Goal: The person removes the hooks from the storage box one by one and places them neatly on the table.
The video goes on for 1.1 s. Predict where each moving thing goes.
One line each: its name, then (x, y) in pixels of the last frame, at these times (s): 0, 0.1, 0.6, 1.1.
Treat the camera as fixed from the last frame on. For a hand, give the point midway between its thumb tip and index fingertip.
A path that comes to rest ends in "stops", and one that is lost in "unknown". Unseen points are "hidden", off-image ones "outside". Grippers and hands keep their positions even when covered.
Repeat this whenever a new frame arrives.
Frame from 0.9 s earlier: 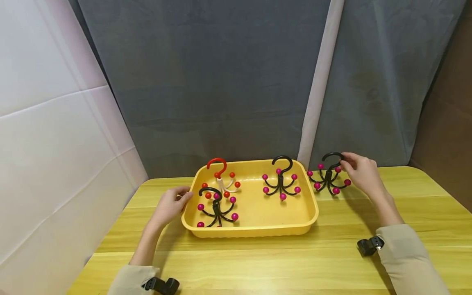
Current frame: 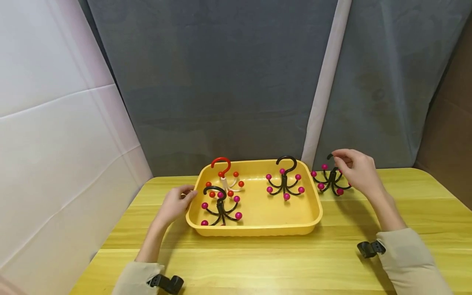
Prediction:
right hand: (322, 157) (317, 158) (295, 164) (285, 163)

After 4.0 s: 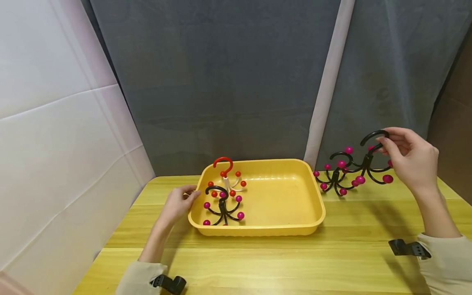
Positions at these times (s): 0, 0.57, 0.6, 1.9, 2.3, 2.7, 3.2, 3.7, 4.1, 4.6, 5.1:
black hook with pink ball tips: (368, 159) (384, 164) (386, 164) (389, 177) stops
right hand: (370, 136) (389, 140) (390, 141) (396, 158) (396, 157) (397, 158) (399, 150) (371, 147) (347, 151) (319, 157) (291, 161)

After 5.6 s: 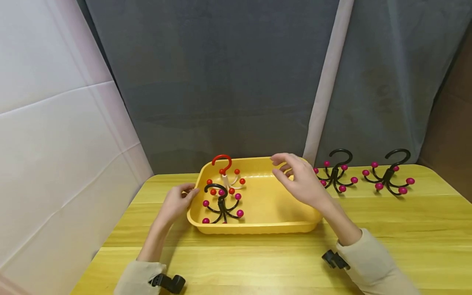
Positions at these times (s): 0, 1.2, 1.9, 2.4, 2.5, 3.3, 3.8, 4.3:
black hook with pink ball tips: (221, 203) (221, 203) (223, 202) (229, 191) (232, 189) (275, 180) (298, 179) (327, 181)
right hand: (261, 166) (211, 188) (214, 186) (222, 174) (226, 171) (271, 161) (296, 157) (325, 158)

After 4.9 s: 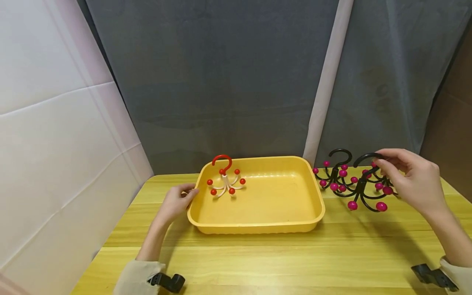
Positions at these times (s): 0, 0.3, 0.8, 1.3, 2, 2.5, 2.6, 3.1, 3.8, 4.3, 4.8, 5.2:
black hook with pink ball tips: (361, 184) (379, 186) (399, 195) (411, 201) (414, 205) stops
right hand: (364, 160) (386, 159) (406, 168) (419, 175) (419, 177) (422, 172) (423, 169) (409, 161) (356, 166) (330, 164) (306, 164) (288, 167)

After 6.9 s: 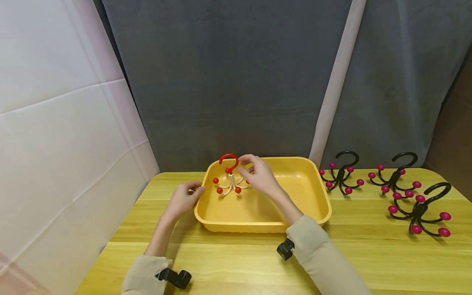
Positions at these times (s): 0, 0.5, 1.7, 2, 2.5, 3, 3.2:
red and white hook: (231, 176) (231, 176) (237, 177) (243, 173) (257, 172) (278, 170) (288, 170)
right hand: (229, 165) (225, 158) (228, 161) (237, 157) (253, 155) (279, 152) (290, 152)

